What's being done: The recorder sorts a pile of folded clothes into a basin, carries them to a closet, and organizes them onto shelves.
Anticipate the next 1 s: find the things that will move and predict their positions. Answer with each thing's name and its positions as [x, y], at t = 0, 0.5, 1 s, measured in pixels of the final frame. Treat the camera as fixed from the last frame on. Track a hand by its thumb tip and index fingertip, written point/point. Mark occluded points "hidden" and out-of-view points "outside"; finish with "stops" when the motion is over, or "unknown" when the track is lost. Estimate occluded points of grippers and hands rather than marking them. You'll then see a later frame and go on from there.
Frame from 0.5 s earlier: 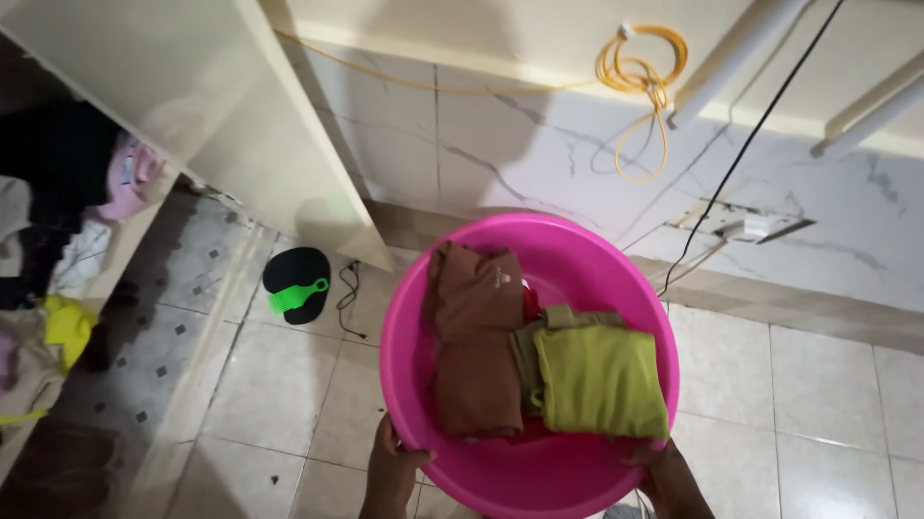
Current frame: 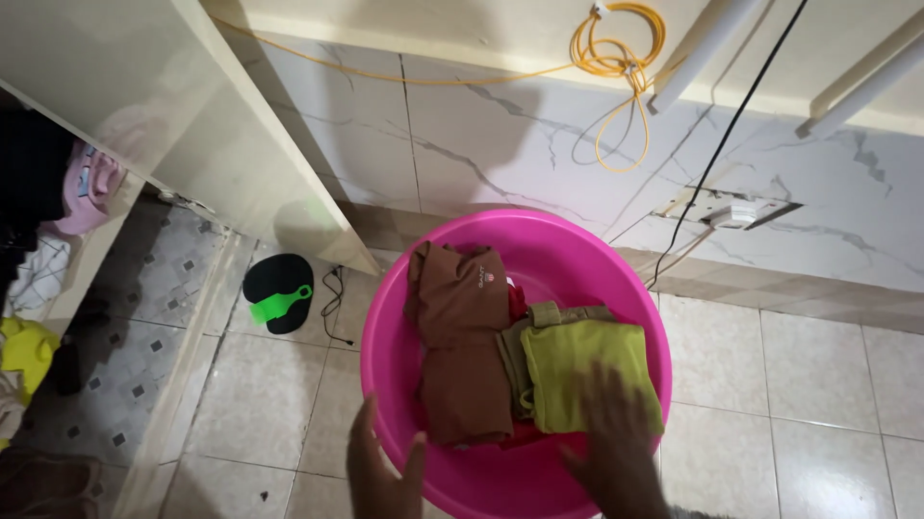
folded lime green garment: [592, 375] [580, 342] [559, 344]
left hand: [421, 436]/[373, 391] [470, 428]/[465, 394] [521, 385]/[494, 377]
right hand: [569, 442]/[588, 359] [590, 365]/[589, 311] [524, 412]/[519, 342]

